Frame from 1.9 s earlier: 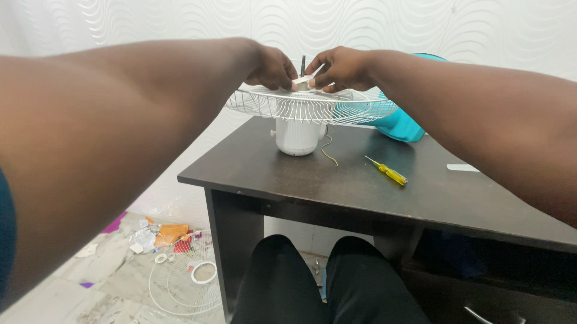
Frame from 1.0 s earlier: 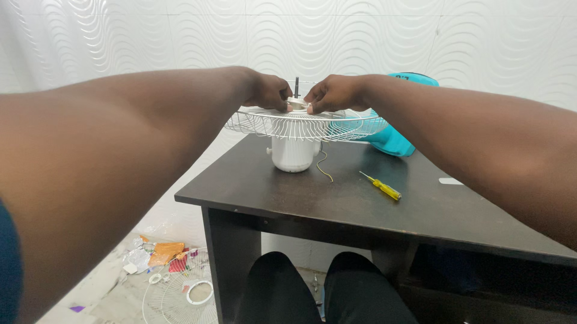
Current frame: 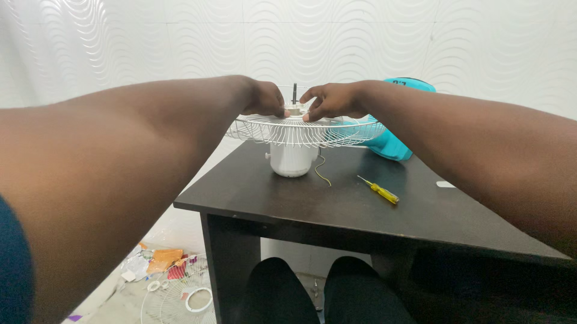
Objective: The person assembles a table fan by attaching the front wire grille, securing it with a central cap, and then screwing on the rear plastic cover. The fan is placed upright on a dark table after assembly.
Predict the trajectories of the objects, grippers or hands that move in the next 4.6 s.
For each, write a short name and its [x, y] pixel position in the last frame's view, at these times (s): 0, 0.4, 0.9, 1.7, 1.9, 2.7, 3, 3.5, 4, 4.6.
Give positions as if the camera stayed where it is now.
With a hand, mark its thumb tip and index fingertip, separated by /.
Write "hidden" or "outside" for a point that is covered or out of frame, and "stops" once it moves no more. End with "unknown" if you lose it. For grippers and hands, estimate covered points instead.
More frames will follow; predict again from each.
right hand: [306, 122]/[303, 102] [307, 122]/[305, 101] [306, 121]/[308, 107] [310, 119]/[314, 115] [309, 119]/[311, 114] [307, 119]/[307, 103] [305, 119]/[310, 111] [306, 116]/[308, 108] [306, 119]/[306, 105] [307, 120]/[305, 104]

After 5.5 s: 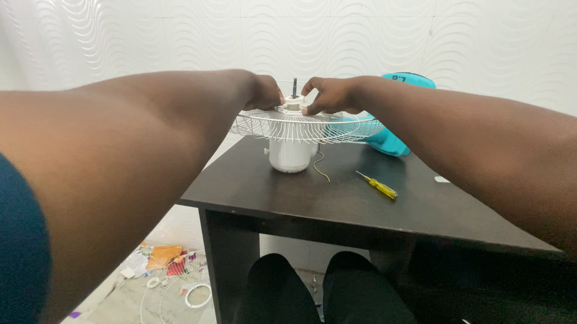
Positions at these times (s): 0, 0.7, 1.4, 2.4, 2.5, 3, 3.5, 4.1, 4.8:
left hand: [282, 102]/[282, 107] [280, 103]/[281, 109] [279, 100]/[280, 104] [282, 101]/[280, 105] [289, 97]/[285, 101] [288, 107]/[282, 97] [288, 107]/[286, 97] [284, 110]/[283, 107] [293, 109]/[281, 107]
right hand: [304, 114]/[306, 97] [302, 116]/[304, 101] [304, 117]/[301, 100] [303, 117]/[307, 104] [304, 117]/[308, 102] [303, 117]/[306, 101] [302, 117]/[306, 103] [304, 118]/[307, 110] [303, 117]/[306, 97]

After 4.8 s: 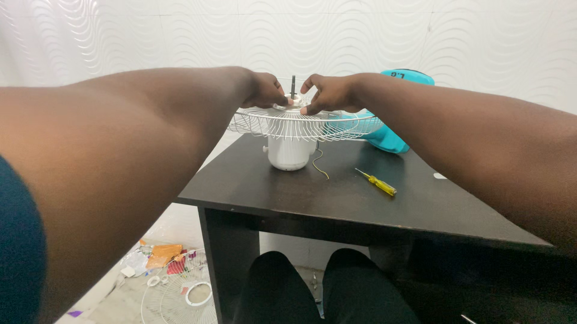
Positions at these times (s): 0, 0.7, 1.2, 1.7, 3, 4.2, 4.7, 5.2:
right hand: [302, 115]/[305, 94] [302, 116]/[299, 97] [301, 116]/[301, 98] [304, 114]/[307, 111] [304, 109]/[304, 102] [300, 117]/[303, 93] [302, 118]/[307, 99] [301, 118]/[303, 101]

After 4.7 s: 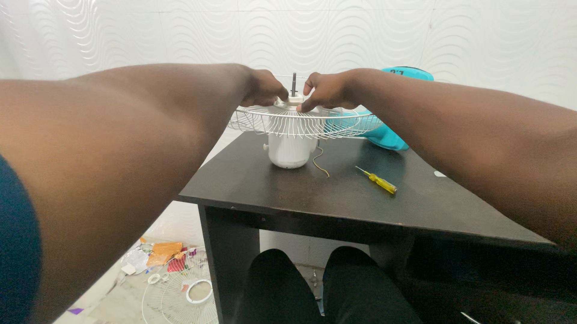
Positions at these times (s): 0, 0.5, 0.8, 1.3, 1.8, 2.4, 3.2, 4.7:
left hand: [287, 100]/[277, 99] [298, 103]/[278, 96] [283, 100]/[280, 102] [285, 102]/[277, 98] [282, 104]/[277, 102] [286, 103]/[280, 100] [283, 99]/[279, 99] [269, 105]/[275, 105]

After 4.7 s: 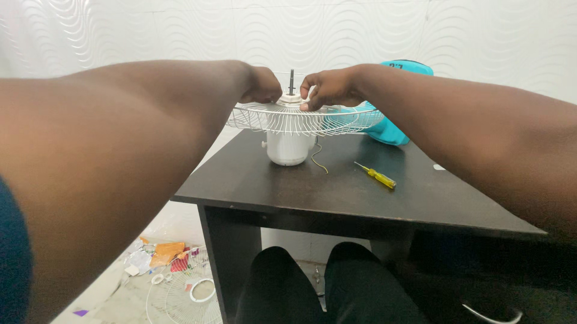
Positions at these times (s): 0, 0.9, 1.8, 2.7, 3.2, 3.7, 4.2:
left hand: [265, 104]/[271, 103] [274, 100]/[268, 100] [279, 101]/[272, 101] [293, 104]/[273, 97] [275, 99]/[271, 103] [291, 104]/[276, 96] [294, 104]/[271, 92]

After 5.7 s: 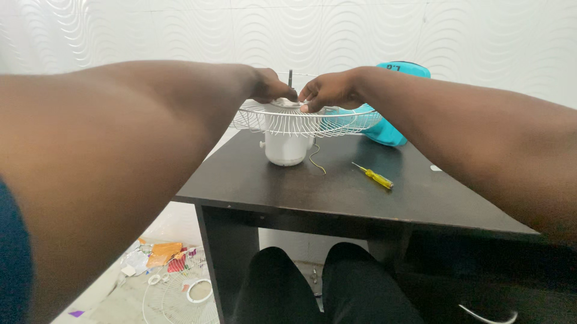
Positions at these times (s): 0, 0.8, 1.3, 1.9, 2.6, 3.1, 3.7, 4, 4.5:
left hand: [294, 100]/[274, 98] [300, 105]/[281, 97] [299, 106]/[292, 97] [298, 106]/[284, 94] [296, 107]/[293, 98] [291, 108]/[293, 91] [277, 100]/[291, 92] [285, 97]/[283, 95] [300, 107]/[282, 97]

